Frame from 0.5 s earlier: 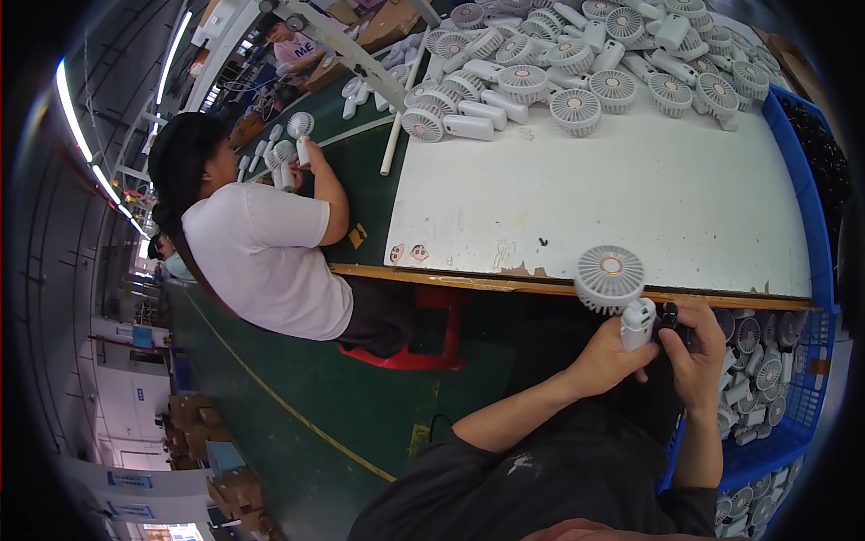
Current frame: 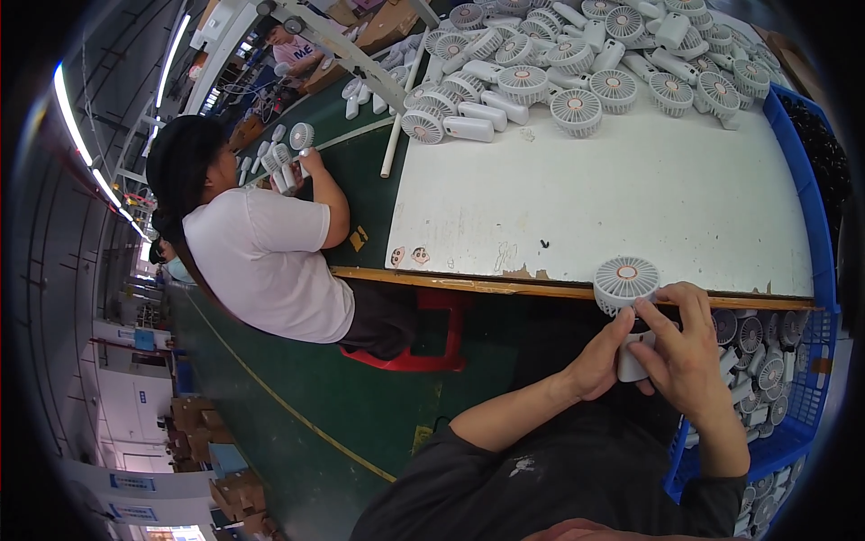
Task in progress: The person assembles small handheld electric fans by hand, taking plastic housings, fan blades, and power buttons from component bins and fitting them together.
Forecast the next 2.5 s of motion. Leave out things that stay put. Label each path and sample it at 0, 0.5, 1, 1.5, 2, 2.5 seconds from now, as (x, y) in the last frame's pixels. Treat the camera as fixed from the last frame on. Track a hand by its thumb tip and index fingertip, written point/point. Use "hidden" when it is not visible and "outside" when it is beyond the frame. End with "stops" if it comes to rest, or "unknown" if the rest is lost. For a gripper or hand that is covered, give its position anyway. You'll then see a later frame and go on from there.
white handheld fan: (630, 311) (637, 315) (719, 333) (757, 356) (777, 388) hidden
small black plastic clip: (665, 328) (660, 334) (708, 347) hidden hidden hidden
left hand: (623, 303)/(662, 320) (644, 338)/(664, 322) (663, 361)/(669, 334) (667, 407)/(678, 377) (609, 344)/(619, 315) (466, 129)/(422, 119)
right hand: (646, 346)/(645, 307) (636, 361)/(665, 304) (713, 348)/(690, 304) (772, 362)/(743, 343) (772, 407)/(781, 408) (717, 363)/(716, 356)

